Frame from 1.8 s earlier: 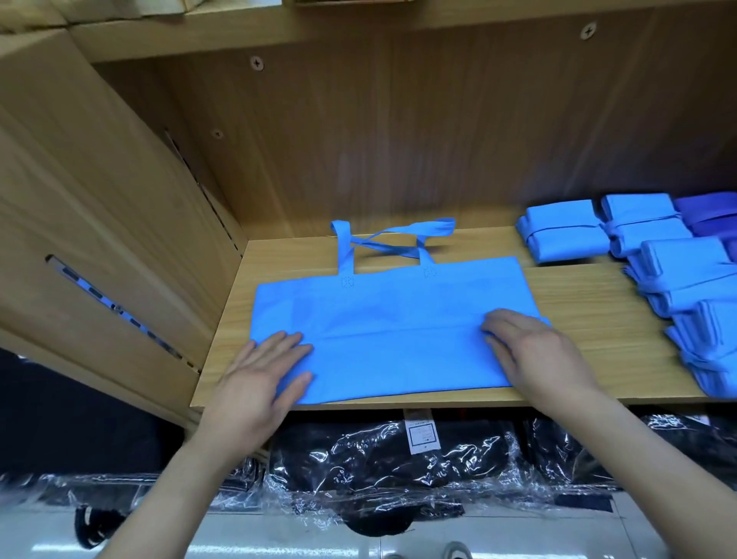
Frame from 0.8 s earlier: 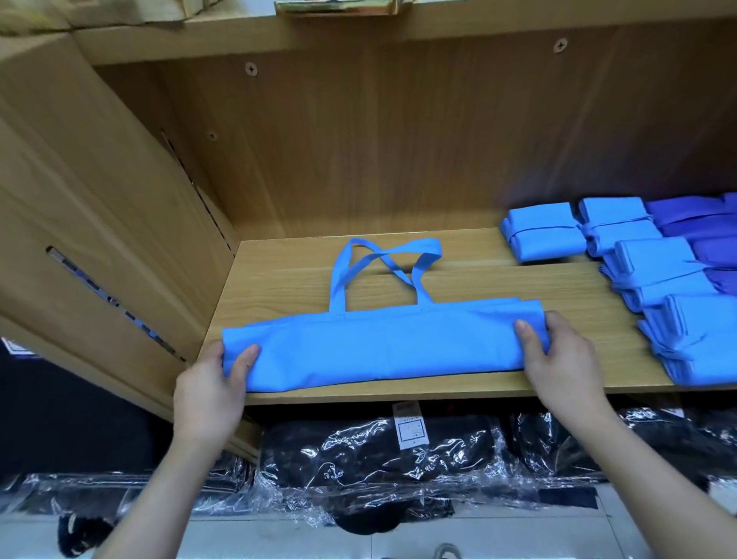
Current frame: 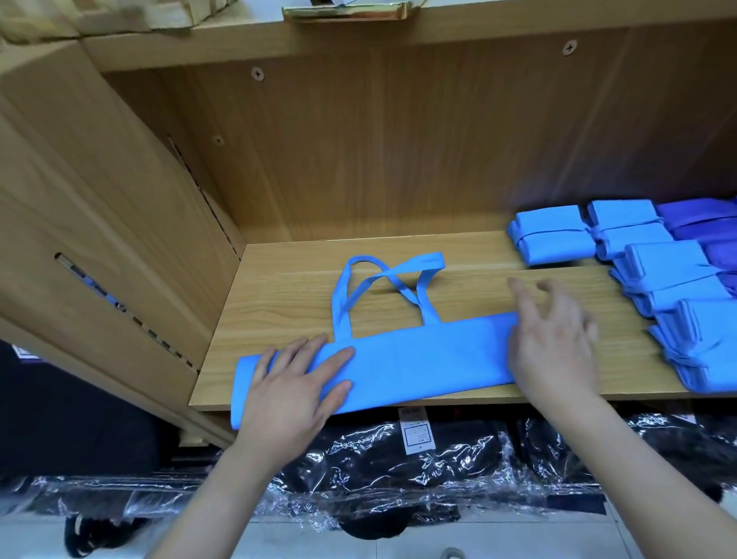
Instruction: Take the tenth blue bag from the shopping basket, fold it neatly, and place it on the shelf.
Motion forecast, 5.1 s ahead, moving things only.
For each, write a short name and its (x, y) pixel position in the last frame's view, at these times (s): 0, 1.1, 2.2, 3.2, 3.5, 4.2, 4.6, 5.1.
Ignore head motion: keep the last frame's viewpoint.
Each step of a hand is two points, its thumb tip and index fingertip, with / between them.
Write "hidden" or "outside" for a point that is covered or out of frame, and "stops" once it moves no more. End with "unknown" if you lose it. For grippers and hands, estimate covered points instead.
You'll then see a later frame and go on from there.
blue fabric tote bag: (397, 364) (376, 334) (367, 334) (386, 356) (378, 337) (384, 310) (393, 314) (388, 324)
left hand: (346, 382)/(346, 356) (325, 425)/(318, 358) (333, 398)/(330, 357) (370, 453)/(388, 365) (346, 380)/(368, 358) (359, 317)/(340, 266) (391, 342)/(379, 279) (369, 348)/(374, 324)
right hand: (518, 332)/(518, 290) (377, 394)/(356, 373) (387, 355)/(400, 318) (387, 316)/(397, 286) (390, 316)/(402, 289) (385, 328)/(393, 297) (398, 340)/(407, 301) (364, 337)/(395, 312)

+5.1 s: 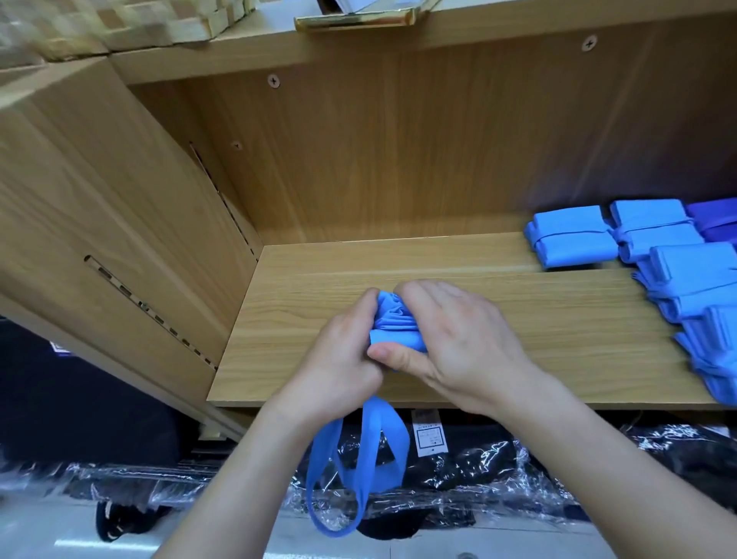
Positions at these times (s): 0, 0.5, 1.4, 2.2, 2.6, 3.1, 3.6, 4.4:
blue fabric tote bag: (396, 326) (418, 338) (482, 323) (446, 347) (467, 382) (512, 392) (466, 389) (488, 399)
left hand: (377, 350)/(382, 327) (406, 355)/(399, 337) (415, 457)/(399, 351) (400, 326)/(387, 243) (393, 351)/(402, 300) (405, 358)/(385, 365) (394, 318)/(405, 250) (410, 370)/(441, 316)
right hand: (370, 339)/(403, 315) (386, 341)/(418, 301) (454, 334)/(482, 290) (426, 353)/(405, 280) (426, 368)/(411, 346) (463, 385)/(435, 364) (444, 397)/(401, 314) (471, 393)/(453, 363)

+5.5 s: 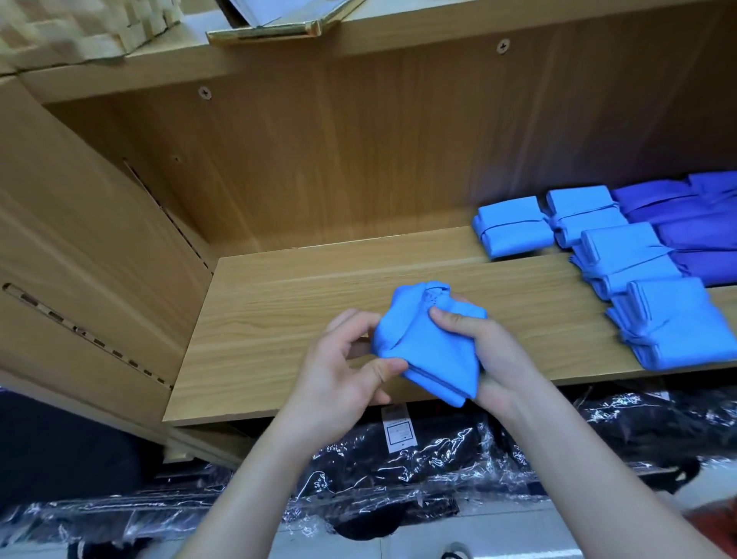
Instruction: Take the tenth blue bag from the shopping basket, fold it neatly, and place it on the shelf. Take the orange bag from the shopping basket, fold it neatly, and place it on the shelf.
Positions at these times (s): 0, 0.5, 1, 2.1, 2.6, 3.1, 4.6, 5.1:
blue fabric tote bag: (430, 342) (440, 300) (429, 322) (437, 288) (457, 343) (515, 306) (549, 277) (549, 277)
left hand: (406, 362)/(405, 337) (427, 328)/(424, 317) (411, 299)/(424, 304) (455, 298)/(428, 283) (473, 309)/(461, 283) (507, 309)/(492, 267) outside outside
right hand: (427, 319)/(411, 305) (449, 284)/(466, 272) (453, 273)/(438, 279) (488, 258)/(463, 289) (470, 270)/(465, 313) (554, 273)/(549, 256) outside outside

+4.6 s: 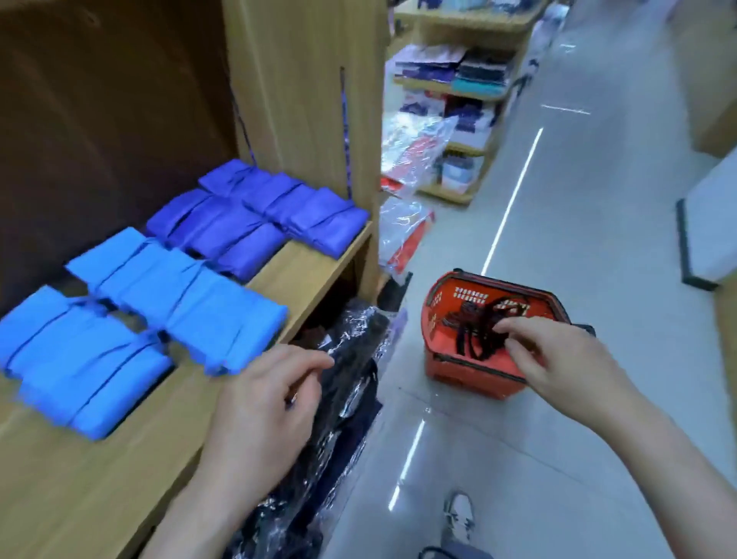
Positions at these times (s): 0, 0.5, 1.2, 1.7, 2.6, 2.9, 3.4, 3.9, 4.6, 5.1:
orange tote bag with black handles: (481, 343) (481, 343) (481, 343) (501, 319) (573, 202) (554, 207) (478, 243) (339, 447) hidden outside
left hand: (313, 373)/(330, 366) (498, 319)/(512, 317) (506, 298)/(503, 289) (525, 281)/(519, 281) (600, 195)/(595, 176) (583, 164)/(593, 147) (549, 238)/(527, 221) outside unknown
right hand: (509, 345)/(493, 333) (677, 355)/(667, 336) (539, 300)/(538, 289) (528, 299)/(527, 296) (617, 136)/(616, 133) (616, 150)/(603, 108) (572, 135)/(566, 152) (460, 293)/(481, 301) unknown

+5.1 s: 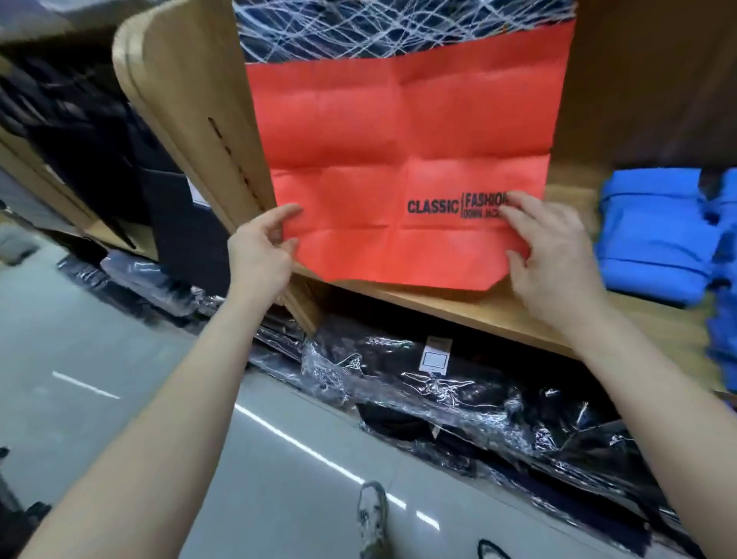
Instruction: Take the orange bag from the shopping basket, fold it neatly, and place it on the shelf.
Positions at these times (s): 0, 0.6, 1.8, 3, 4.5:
orange tote bag with black handles: (409, 150) (404, 219) (403, 237) (398, 246) (391, 264)
left hand: (297, 239)/(301, 204) (322, 289)/(342, 244) (316, 290)/(337, 248) (328, 240)/(339, 233) (326, 283)/(342, 247)
right hand: (517, 257)/(506, 211) (418, 292)/(433, 258) (430, 316)/(436, 265) (472, 287)/(447, 248) (468, 269)/(456, 227)

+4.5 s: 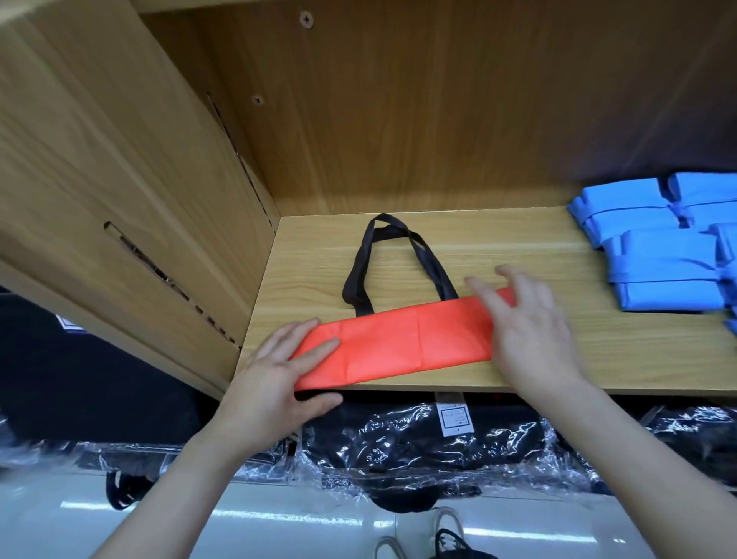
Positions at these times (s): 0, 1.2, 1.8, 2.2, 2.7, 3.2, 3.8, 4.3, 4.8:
orange tote bag with black handles: (403, 340) (412, 325) (417, 325) (421, 322) (415, 328) (401, 321) (437, 336) (437, 323) (487, 298)
left hand: (338, 395)/(337, 337) (393, 349)/(369, 346) (315, 360)/(312, 313) (418, 400)/(421, 347) (385, 373)/(403, 349) (395, 329)/(381, 299) (451, 346)/(424, 327) (443, 335)/(416, 319) (348, 321)/(364, 299)
right hand: (502, 326)/(473, 280) (411, 323)/(413, 309) (421, 323)/(440, 288) (430, 328)/(447, 281) (417, 309)/(429, 292) (418, 293)/(398, 291) (476, 301)/(463, 290) (413, 334)/(434, 322) (466, 319)/(495, 283)

